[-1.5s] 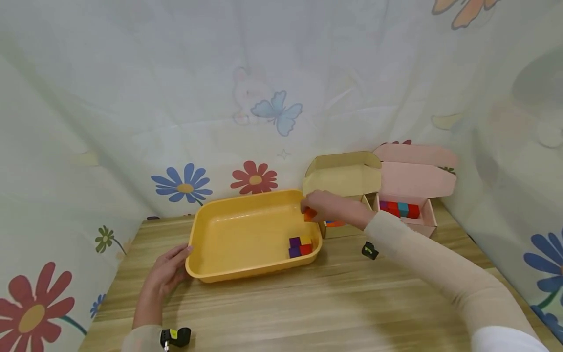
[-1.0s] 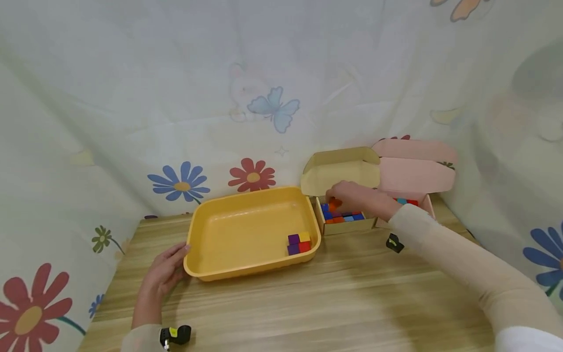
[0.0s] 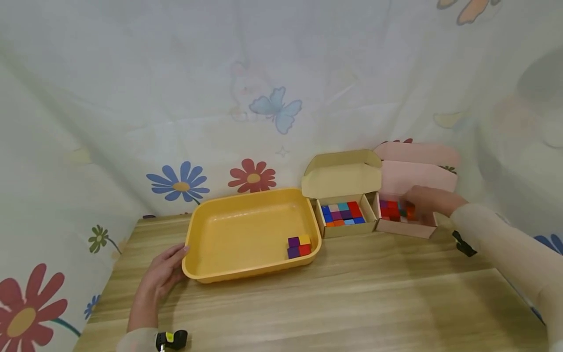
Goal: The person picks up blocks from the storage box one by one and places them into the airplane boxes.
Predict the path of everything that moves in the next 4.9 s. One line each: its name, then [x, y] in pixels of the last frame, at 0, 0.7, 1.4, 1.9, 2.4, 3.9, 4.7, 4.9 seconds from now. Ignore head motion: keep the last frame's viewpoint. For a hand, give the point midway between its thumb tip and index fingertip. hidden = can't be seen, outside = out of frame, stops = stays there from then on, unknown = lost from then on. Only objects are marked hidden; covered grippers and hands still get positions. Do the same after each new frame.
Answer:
right hand: [400, 213] [393, 213] [389, 209] [379, 205] [335, 211] [284, 242] stops

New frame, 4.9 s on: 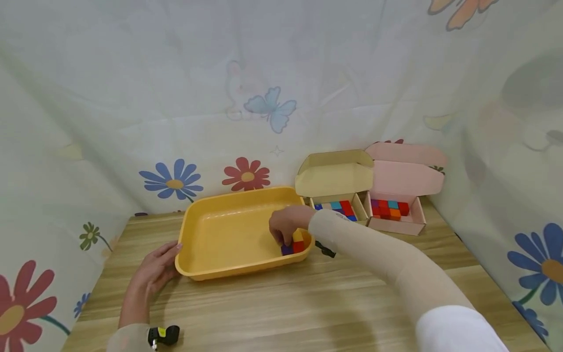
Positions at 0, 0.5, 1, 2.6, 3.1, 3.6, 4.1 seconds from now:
purple block: [289, 241] [291, 216] [345, 205] hidden [405, 218] stops
right hand: [279, 242] [288, 221] [338, 209] [394, 217] [373, 209] [314, 216] [280, 241]

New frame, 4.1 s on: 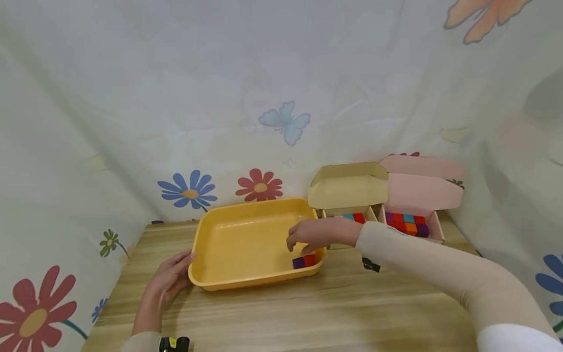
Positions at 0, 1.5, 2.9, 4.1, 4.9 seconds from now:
purple block: [298, 263] [303, 243] [406, 220] hidden hidden
right hand: [292, 252] [298, 245] [398, 224] unknown

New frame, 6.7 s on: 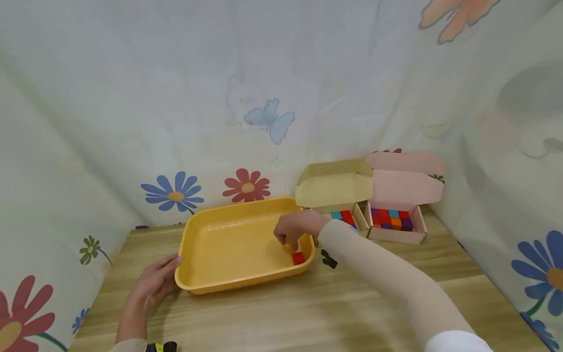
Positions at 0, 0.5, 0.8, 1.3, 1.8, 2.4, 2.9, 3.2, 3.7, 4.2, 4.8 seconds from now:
yellow block: [296, 244] [307, 226] [335, 221] [392, 213] [397, 221] [396, 225] hidden hidden hidden [396, 227] [396, 227]
right hand: [285, 246] [302, 230] [329, 224] [379, 217] [388, 223] [385, 227] [388, 226] [387, 227] [384, 226] [370, 217] [288, 236]

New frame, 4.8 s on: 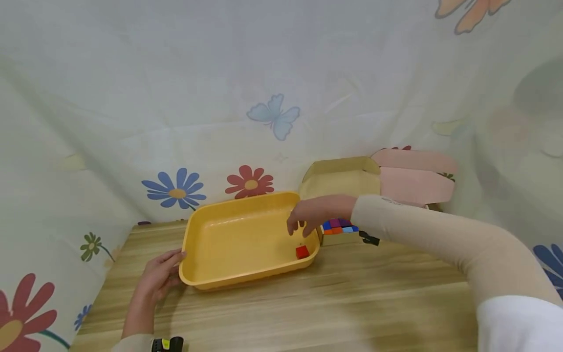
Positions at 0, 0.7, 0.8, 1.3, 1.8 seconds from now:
red block: [302, 252] [298, 254] [298, 253] [298, 245] [350, 216]
right hand: [292, 235] [293, 256] [294, 255] [293, 246] [344, 224]

